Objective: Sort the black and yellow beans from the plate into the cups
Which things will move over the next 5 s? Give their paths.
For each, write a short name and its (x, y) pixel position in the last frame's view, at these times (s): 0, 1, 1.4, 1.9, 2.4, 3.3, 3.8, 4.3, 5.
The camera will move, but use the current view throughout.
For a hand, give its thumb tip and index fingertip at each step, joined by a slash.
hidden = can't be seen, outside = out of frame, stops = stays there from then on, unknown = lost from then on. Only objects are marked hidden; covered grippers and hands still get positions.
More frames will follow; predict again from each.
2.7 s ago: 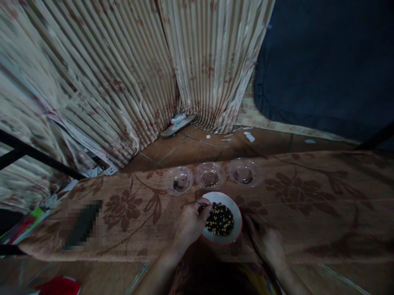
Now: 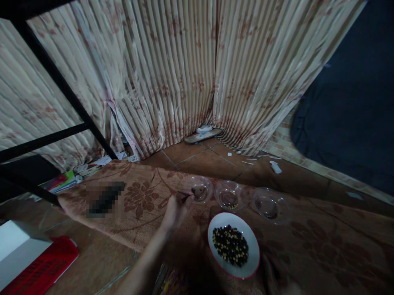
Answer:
metal tweezers: (186, 197) (219, 223) (219, 224) (219, 224) (219, 223) (214, 207) (215, 203) (215, 221) (237, 243)
left hand: (196, 198)/(194, 196) (227, 225)/(228, 228) (227, 224)/(228, 228) (227, 224)/(228, 229) (226, 224)/(227, 228) (225, 207)/(225, 211) (224, 203)/(226, 201) (226, 220)/(229, 223) (237, 250)/(244, 249)

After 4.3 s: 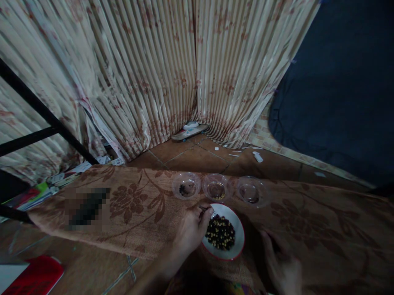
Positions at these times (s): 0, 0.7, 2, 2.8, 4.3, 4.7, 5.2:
metal tweezers: (203, 213) (224, 229) (231, 234) (244, 236) (250, 241) (254, 250) (256, 252)
left hand: (212, 210)/(215, 213) (224, 236)/(230, 234) (178, 226)/(181, 227) stops
right hand: (262, 234)/(259, 231) (226, 252)/(225, 220) (227, 235)/(224, 231) (238, 236)/(236, 235) (249, 244)/(248, 240) (247, 249)/(244, 244) (249, 252)/(245, 247)

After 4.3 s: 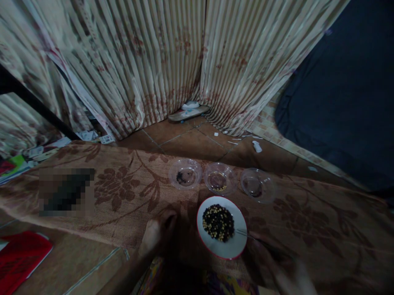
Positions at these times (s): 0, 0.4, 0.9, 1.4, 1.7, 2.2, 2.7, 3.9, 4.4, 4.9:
metal tweezers: (254, 240) (257, 250) (258, 251) (263, 250) (261, 247) (256, 239) (255, 240) (252, 197) (274, 231) (246, 195)
right hand: (253, 244)/(250, 237) (251, 250)/(245, 241) (252, 252)/(245, 244) (256, 254)/(250, 242) (253, 248)/(246, 237) (250, 242)/(243, 235) (249, 241)/(243, 234) (246, 196)/(240, 192) (262, 227)/(257, 221) (242, 194)/(237, 192)

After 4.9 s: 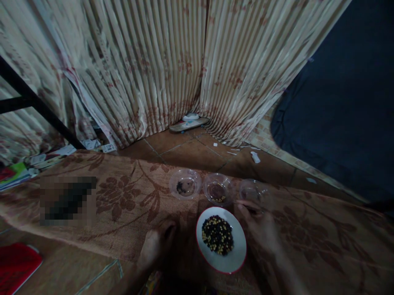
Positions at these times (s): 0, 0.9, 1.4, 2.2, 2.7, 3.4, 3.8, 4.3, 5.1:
metal tweezers: (245, 206) (235, 199) (235, 199) (234, 199) (239, 197) (305, 232) (279, 239) (245, 249) (257, 255)
right hand: (241, 205)/(236, 203) (231, 198)/(229, 199) (231, 198)/(229, 199) (231, 198)/(230, 199) (237, 197)/(236, 197) (286, 223)/(285, 220) (269, 236)/(266, 231) (243, 246)/(234, 242) (250, 255)/(246, 250)

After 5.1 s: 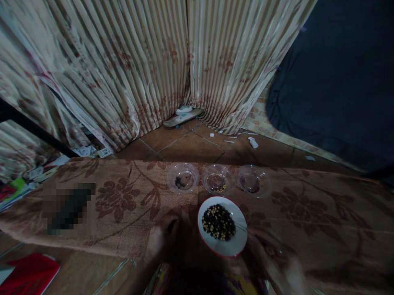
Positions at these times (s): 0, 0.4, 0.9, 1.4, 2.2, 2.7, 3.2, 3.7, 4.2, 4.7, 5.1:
metal tweezers: (257, 237) (255, 235) (254, 235) (256, 235) (265, 204) (274, 225) (272, 221) (244, 196) (241, 193) stops
clear plastic cup with yellow beans: (216, 179) (216, 179) (216, 179) (216, 179) (216, 179) (216, 179) (213, 174) (208, 170) (209, 172) stops
left hand: (176, 222)/(179, 220) (176, 222)/(178, 220) (176, 222)/(178, 221) (176, 222)/(179, 220) (180, 220)/(184, 219) (211, 185)/(207, 197) (205, 182)/(208, 191) (202, 178)/(205, 188) (206, 178)/(209, 188) stops
right hand: (251, 237)/(247, 233) (249, 237)/(246, 232) (249, 234)/(247, 234) (251, 234)/(248, 233) (253, 199)/(253, 198) (261, 220)/(262, 218) (263, 217)/(262, 215) (237, 194)/(235, 192) (235, 191)/(232, 190) stops

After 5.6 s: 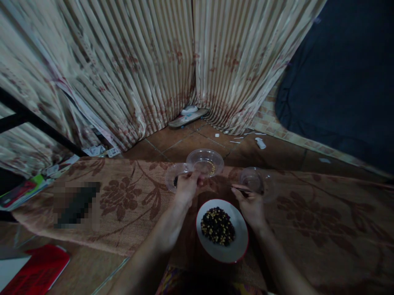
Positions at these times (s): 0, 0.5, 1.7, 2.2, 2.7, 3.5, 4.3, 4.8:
metal tweezers: (241, 189) (227, 184) (295, 198) (290, 216) (272, 241) (260, 248) stops
clear plastic cup with yellow beans: (205, 164) (205, 167) (217, 179) stops
left hand: (202, 171)/(204, 179) (202, 173)/(204, 182) (215, 181)/(215, 194) (206, 186)/(207, 197) (180, 222)/(179, 231) (181, 229)/(178, 238) stops
right hand: (233, 188)/(231, 186) (221, 183)/(220, 183) (282, 193)/(281, 193) (277, 213)/(276, 209) (265, 240)/(263, 235) (253, 248)/(248, 240) stops

